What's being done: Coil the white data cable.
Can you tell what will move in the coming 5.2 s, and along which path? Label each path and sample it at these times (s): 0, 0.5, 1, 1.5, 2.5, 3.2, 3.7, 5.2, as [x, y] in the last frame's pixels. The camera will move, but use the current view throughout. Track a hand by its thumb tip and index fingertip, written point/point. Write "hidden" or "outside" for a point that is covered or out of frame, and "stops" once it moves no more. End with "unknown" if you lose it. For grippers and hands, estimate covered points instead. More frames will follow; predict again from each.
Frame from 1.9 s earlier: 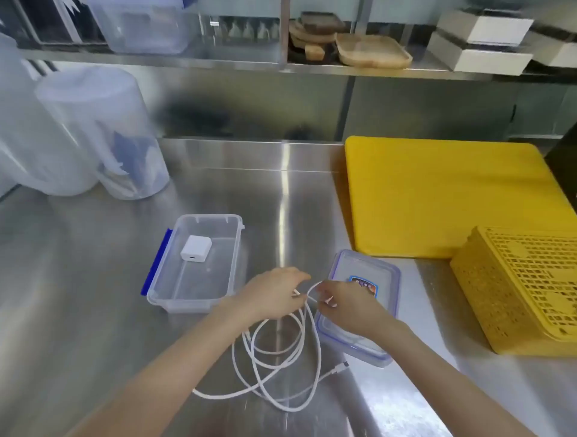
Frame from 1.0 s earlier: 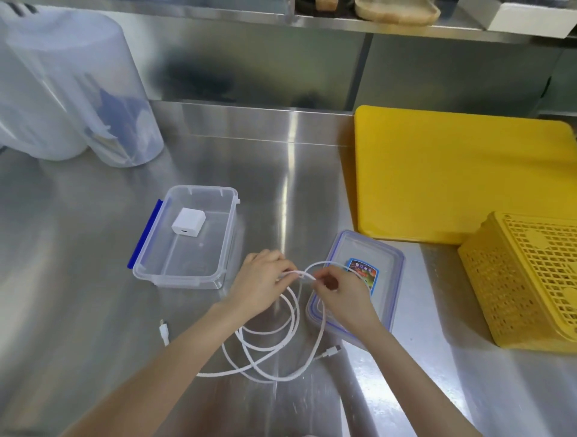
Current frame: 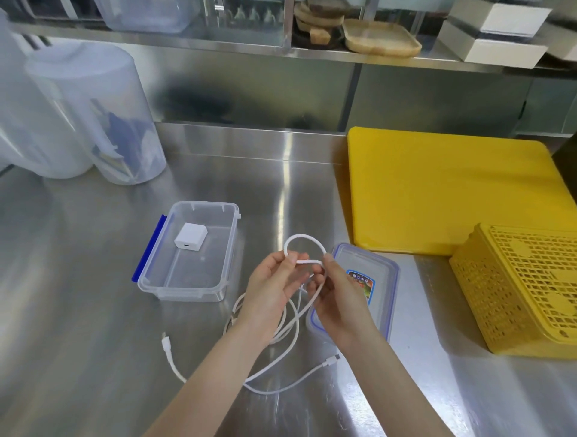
thick white data cable: [296, 302] [300, 304] [296, 309] [296, 310] [300, 300] [297, 274] [290, 281] [299, 301]
left hand: [294, 252]/[302, 256] [296, 258]/[306, 266] [300, 259]/[308, 271] [311, 262]/[302, 277] [305, 253]/[309, 265] [267, 204]/[275, 205] [269, 195]/[268, 217] [307, 237]/[305, 274]
right hand: [320, 254]/[313, 260] [332, 257]/[325, 270] [304, 273]/[307, 292] [301, 278]/[303, 292] [310, 250]/[303, 260] [323, 248]/[304, 250] [320, 250]/[303, 269] [320, 246]/[325, 267]

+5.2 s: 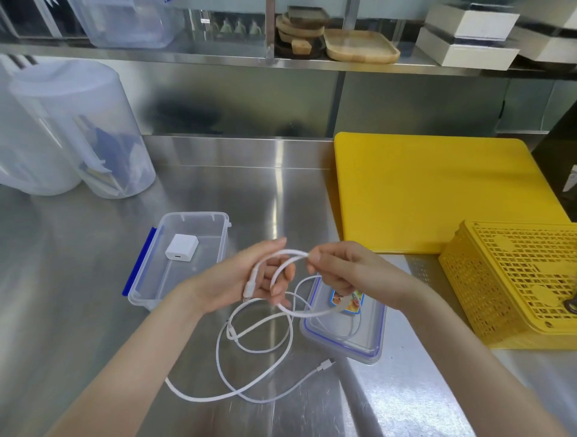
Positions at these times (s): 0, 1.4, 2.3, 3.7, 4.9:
thick white data cable: [287, 306] [288, 298] [289, 317] [280, 261] [269, 291]
left hand: [293, 242]/[292, 278] [295, 234]/[304, 271] [318, 265]/[327, 288] [260, 188]/[265, 218] [293, 235]/[268, 257]
right hand: [306, 250]/[311, 271] [299, 234]/[301, 242] [316, 214]/[297, 242] [307, 237]/[294, 230] [294, 247]/[281, 246]

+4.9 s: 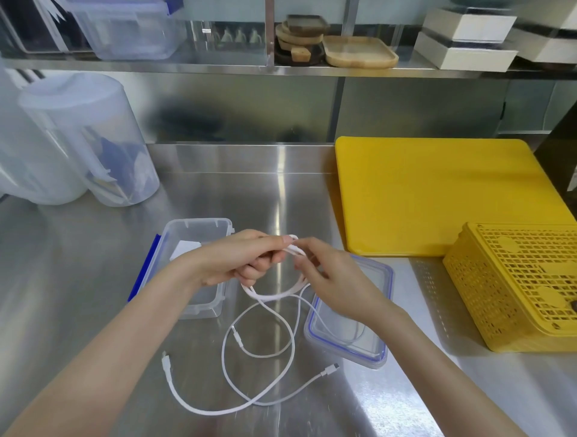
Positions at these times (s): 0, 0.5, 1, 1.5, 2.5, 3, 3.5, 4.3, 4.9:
thick white data cable: [272, 296] [272, 279] [278, 278] [280, 278] [257, 224] [267, 219] [271, 223] [265, 223] [279, 266]
left hand: [295, 240]/[271, 262] [284, 218]/[270, 243] [280, 217]/[274, 241] [281, 219]/[278, 243] [229, 168]/[223, 191] [238, 175]/[232, 199] [238, 190]/[233, 212] [226, 195]/[228, 211] [254, 243]/[280, 248]
right hand: [296, 252]/[284, 251] [295, 233]/[279, 238] [292, 269]/[288, 217] [296, 261]/[286, 246] [326, 242]/[316, 251] [339, 218]/[332, 221] [356, 194]/[349, 201] [353, 192]/[350, 187] [282, 221]/[277, 236]

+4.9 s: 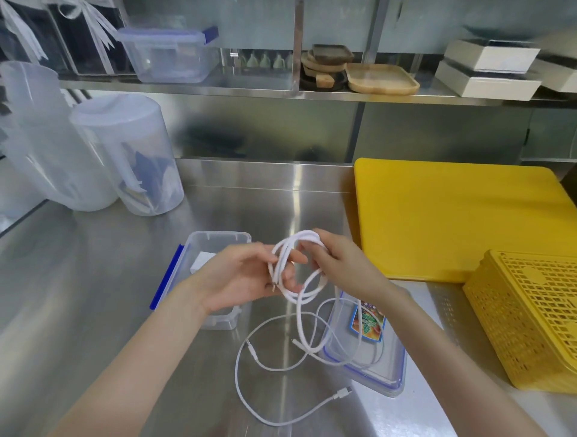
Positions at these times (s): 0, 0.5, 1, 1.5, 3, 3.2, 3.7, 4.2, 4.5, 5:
thick white data cable: [299, 284] [286, 248] [268, 238] [297, 260] [257, 250] [259, 248] [231, 189] [262, 216] [286, 239] [298, 234]
left hand: [277, 260]/[303, 266] [256, 197]/[256, 222] [232, 186]/[236, 208] [270, 205]/[274, 229] [224, 222]/[234, 243] [227, 205]/[233, 229] [205, 145]/[210, 158] [218, 178]/[230, 196] [248, 211]/[261, 225] [266, 213]/[279, 235]
right hand: [304, 240]/[298, 254] [305, 243]/[304, 222] [306, 294]/[301, 301] [300, 234]/[277, 256] [381, 197]/[371, 208] [369, 224]/[360, 234] [353, 247]/[339, 245] [316, 226]/[303, 238] [297, 238]/[279, 238] [286, 243]/[278, 239]

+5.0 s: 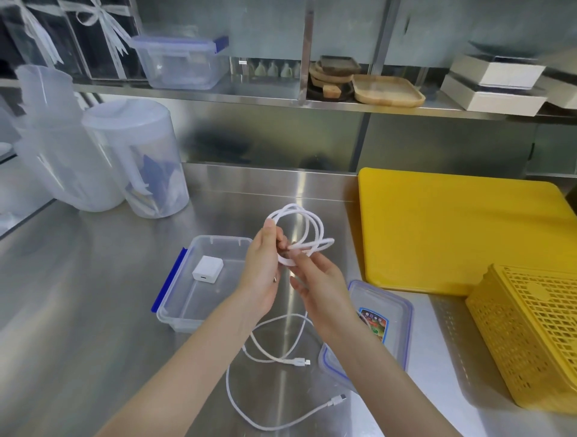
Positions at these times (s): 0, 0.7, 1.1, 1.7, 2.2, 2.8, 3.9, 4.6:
thick white data cable: [301, 241] [297, 256] [297, 258] [290, 234] [288, 232] [247, 221] [295, 230] [304, 261]
left hand: [271, 220]/[283, 242] [273, 241]/[277, 266] [273, 239]/[274, 262] [251, 219]/[254, 238] [254, 210]/[256, 231] [199, 195]/[210, 206] [270, 176]/[284, 199] [295, 222]/[300, 240]
right hand: [290, 251]/[281, 246] [314, 244]/[305, 252] [314, 260]/[311, 248] [340, 240]/[335, 242] [333, 223]/[318, 227] [386, 278]/[401, 295] [312, 201]/[292, 210] [318, 230]/[308, 228]

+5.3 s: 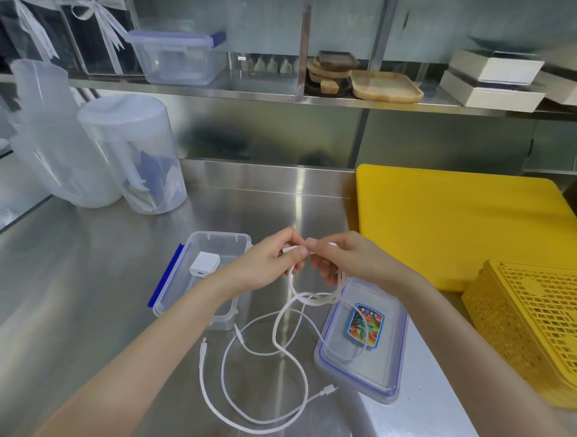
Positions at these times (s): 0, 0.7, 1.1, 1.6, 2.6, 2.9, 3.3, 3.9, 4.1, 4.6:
thick white data cable: [305, 294] [324, 272] [316, 277] [317, 273] [303, 259] [303, 263] [289, 256] [276, 255] [289, 253] [307, 236]
left hand: [308, 248]/[307, 256] [269, 262]/[283, 268] [293, 211]/[311, 212] [301, 237]/[323, 246] [299, 226]/[300, 247] [301, 230]/[288, 235] [270, 219]/[263, 223] [270, 217]/[271, 235] [286, 218]/[289, 234] [303, 257]/[317, 258]
right hand: [302, 239]/[312, 269] [343, 216]/[346, 245] [338, 231]/[346, 260] [327, 230]/[335, 262] [316, 248]/[317, 237] [317, 234]/[307, 254] [347, 228]/[313, 225] [326, 229]/[316, 216] [289, 238]/[287, 231] [326, 212]/[321, 235]

